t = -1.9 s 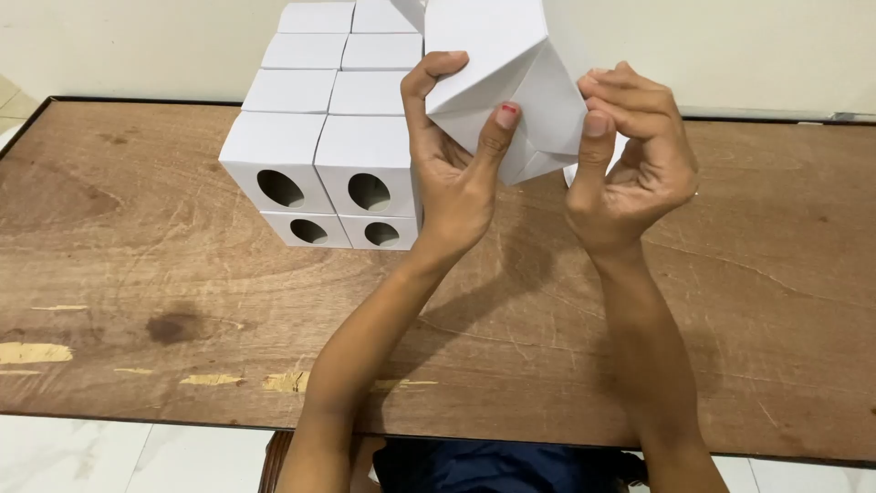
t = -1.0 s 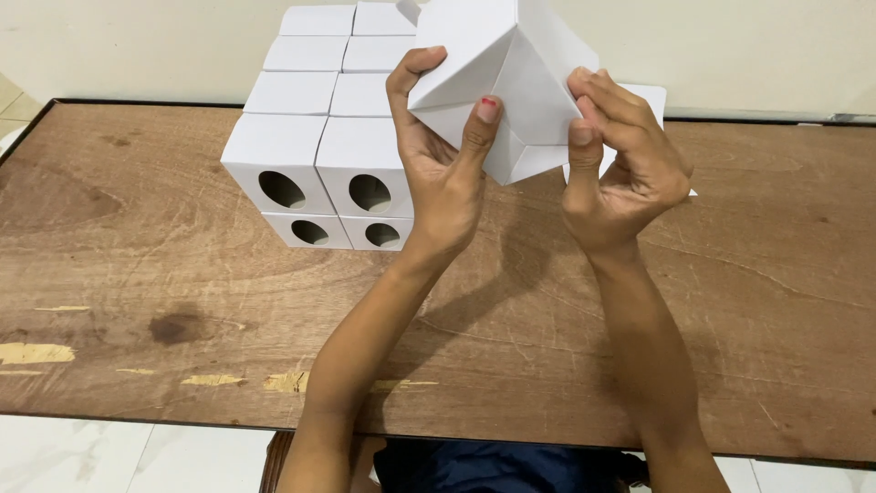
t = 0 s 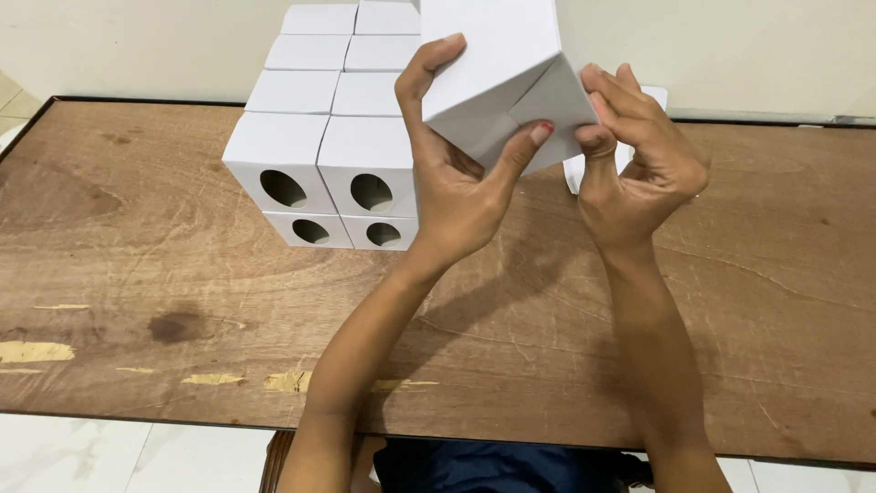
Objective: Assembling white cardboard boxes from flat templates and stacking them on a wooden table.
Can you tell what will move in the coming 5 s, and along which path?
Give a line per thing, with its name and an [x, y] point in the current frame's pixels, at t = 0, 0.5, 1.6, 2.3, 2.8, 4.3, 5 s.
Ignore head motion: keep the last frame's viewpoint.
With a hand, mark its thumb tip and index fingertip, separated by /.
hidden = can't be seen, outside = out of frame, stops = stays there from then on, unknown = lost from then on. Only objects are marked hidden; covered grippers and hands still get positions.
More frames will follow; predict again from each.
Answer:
white cardboard box with round window: [506, 82] [535, 85] [578, 89] [625, 103] [662, 122] [564, 118] [534, 97]
left hand: [540, 122]/[451, 42] [559, 138]/[498, 56] [591, 167]/[555, 95] [570, 168]/[561, 87] [586, 262]/[540, 77] [545, 199]/[466, 25] [534, 185]/[461, 26]
right hand: [584, 122]/[585, 106] [581, 122]/[599, 100] [650, 119]/[649, 120] [711, 93]/[628, 35] [681, 175]/outside [578, 165]/[596, 145] [577, 146]/[579, 160]

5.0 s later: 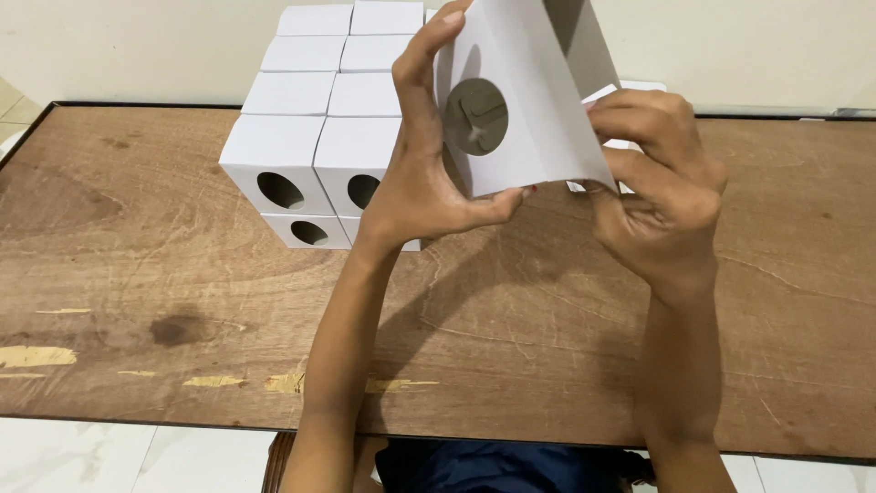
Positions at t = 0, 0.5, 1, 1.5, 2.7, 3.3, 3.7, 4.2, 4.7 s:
white cardboard box with round window: [527, 93] [514, 115] [512, 114] [537, 99] [529, 107] [529, 118] [528, 140] [530, 146] [533, 146]
left hand: [529, 182]/[451, 22] [473, 117]/[404, 46] [460, 127]/[405, 45] [547, 193]/[477, 16] [523, 167]/[458, 5] [505, 174]/[469, 13] [486, 174]/[496, 40] [502, 178]/[508, 59] [523, 205]/[514, 63]
right hand: [571, 142]/[574, 156] [549, 169]/[558, 174] [551, 159]/[547, 150] [557, 172]/[562, 187] [572, 138]/[572, 127] [597, 136]/[596, 144] [621, 150]/[589, 154] [584, 160]/[592, 152] [543, 183]/[558, 167]

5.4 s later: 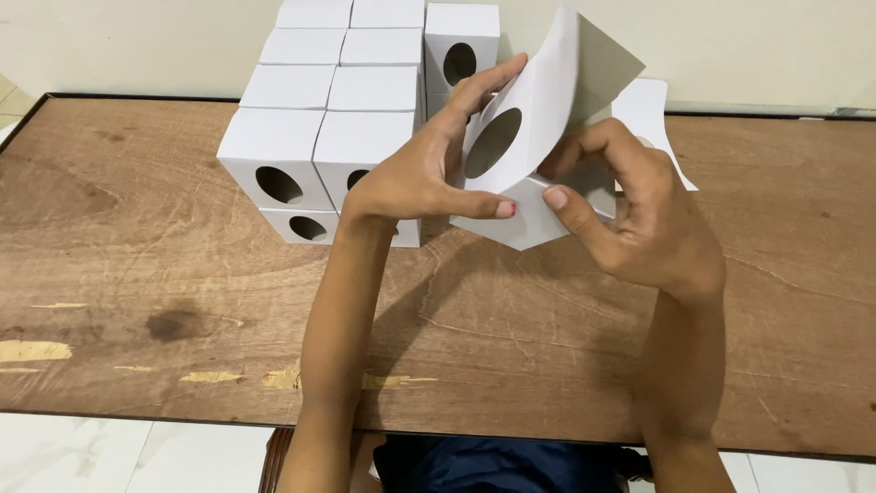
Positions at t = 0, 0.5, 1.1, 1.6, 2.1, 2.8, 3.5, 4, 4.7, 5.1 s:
white cardboard box with round window: [537, 148] [536, 173] [550, 139] [521, 131] [530, 144] [526, 152] [517, 146] [502, 132] [494, 133] [483, 127]
left hand: [514, 211]/[521, 63] [470, 221]/[527, 102] [528, 152]/[538, 93] [484, 97]/[498, 88] [511, 140]/[508, 157] [500, 129]/[504, 121] [497, 130]/[495, 163] [469, 123]/[454, 111] [463, 128]/[398, 106] [452, 115]/[419, 93]
right hand: [548, 190]/[563, 174] [634, 111]/[680, 74] [630, 97]/[638, 79] [576, 126]/[575, 121] [586, 104]/[583, 108] [597, 109]/[595, 110] [597, 118]/[597, 128] [588, 131]/[594, 125] [592, 135]/[585, 140] [582, 143]/[579, 156]

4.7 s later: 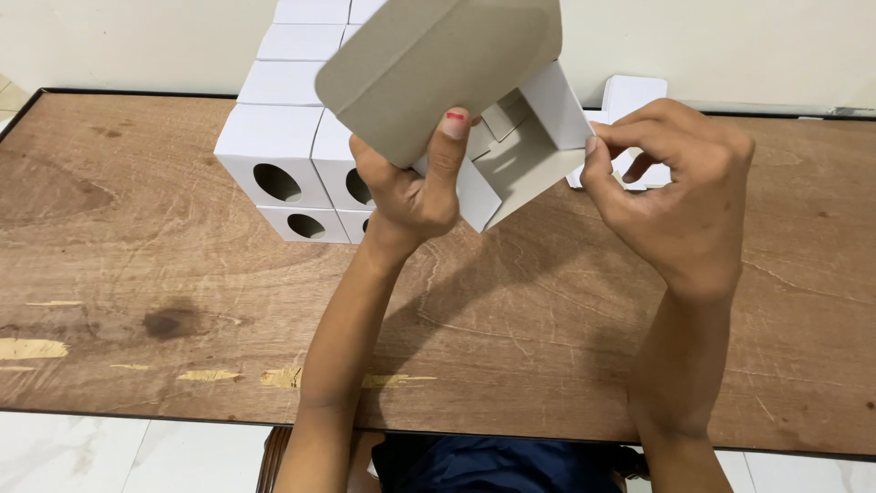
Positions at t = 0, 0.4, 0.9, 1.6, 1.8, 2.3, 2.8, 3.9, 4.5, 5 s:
white cardboard box with round window: [495, 130] [484, 124] [509, 150] [506, 148] [513, 155] [516, 158] [576, 118] [582, 187] [554, 175] [581, 99]
left hand: [464, 126]/[398, 103] [453, 112]/[420, 89] [462, 90]/[480, 116] [447, 64]/[457, 51] [456, 86]/[522, 115] [450, 99]/[474, 68] [469, 230]/[502, 32] [514, 239]/[546, 75] [506, 194]/[523, 87] [498, 107]/[447, 5]
right hand: [594, 133]/[586, 138] [584, 141]/[581, 154] [603, 144]/[599, 111] [576, 264]/[584, 100] [583, 248]/[598, 102] [585, 252]/[598, 104] [626, 181]/[683, 20] [637, 128]/[682, 86] [606, 261]/[584, 146] [563, 165]/[603, 105]

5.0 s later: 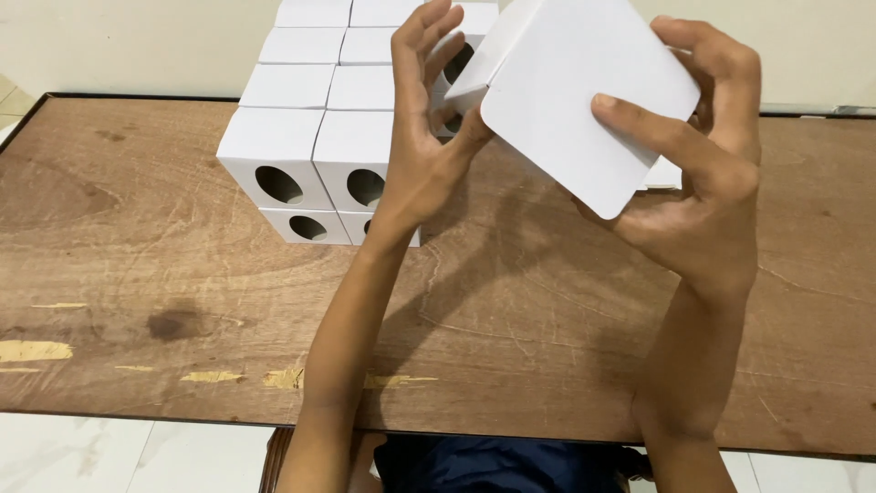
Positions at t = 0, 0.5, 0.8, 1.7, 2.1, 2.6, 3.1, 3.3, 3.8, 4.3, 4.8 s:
white cardboard box with round window: [575, 99] [578, 85] [578, 84] [595, 83] [608, 89] [605, 85] [604, 83] [579, 82] [578, 82] [563, 81] [544, 79]
left hand: [492, 106]/[442, 7] [475, 108]/[462, 4] [439, 108]/outside [553, 193]/[518, 39] [567, 202]/[539, 51] [569, 195]/[520, 41] [573, 188]/[501, 31] [557, 183]/[477, 43] [552, 168]/[447, 16] [533, 151]/[436, 19] [494, 124]/outside
right hand: [559, 164]/[597, 104] [559, 111]/[576, 98] [556, 111]/[574, 98] [693, 140]/[724, 82] [715, 129]/[719, 117] [716, 112]/[705, 112] [721, 103]/[698, 108] [698, 104]/[677, 116] [686, 91]/[669, 103] [693, 93]/[664, 100] [679, 95]/[663, 94]

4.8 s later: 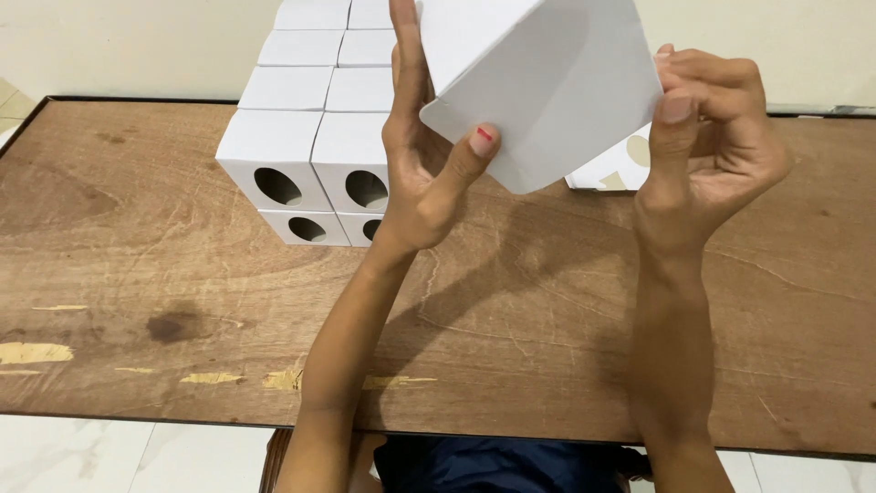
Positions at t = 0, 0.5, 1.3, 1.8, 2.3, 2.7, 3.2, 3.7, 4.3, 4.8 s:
white cardboard box with round window: [541, 79] [602, 96] [610, 92] [610, 93] [546, 85] [551, 76] [594, 103] [582, 171] [568, 212] [570, 221]
left hand: [491, 124]/outside [557, 170]/[492, 17] [569, 190]/[529, 40] [578, 183]/[505, 41] [493, 121]/[436, 4] [511, 110]/[435, 22] [487, 94]/[506, 91] [528, 135]/[545, 105] [498, 129]/[524, 136] [492, 120]/[515, 145]
right hand: [674, 94]/[658, 94] [689, 110]/[675, 107] [725, 95]/[715, 108] [717, 93]/[699, 85] [660, 97]/[650, 94] [510, 220]/[662, 25] [650, 116]/[653, 61] [625, 94]/[617, 66] [595, 140]/[594, 108] [607, 137]/[624, 162]

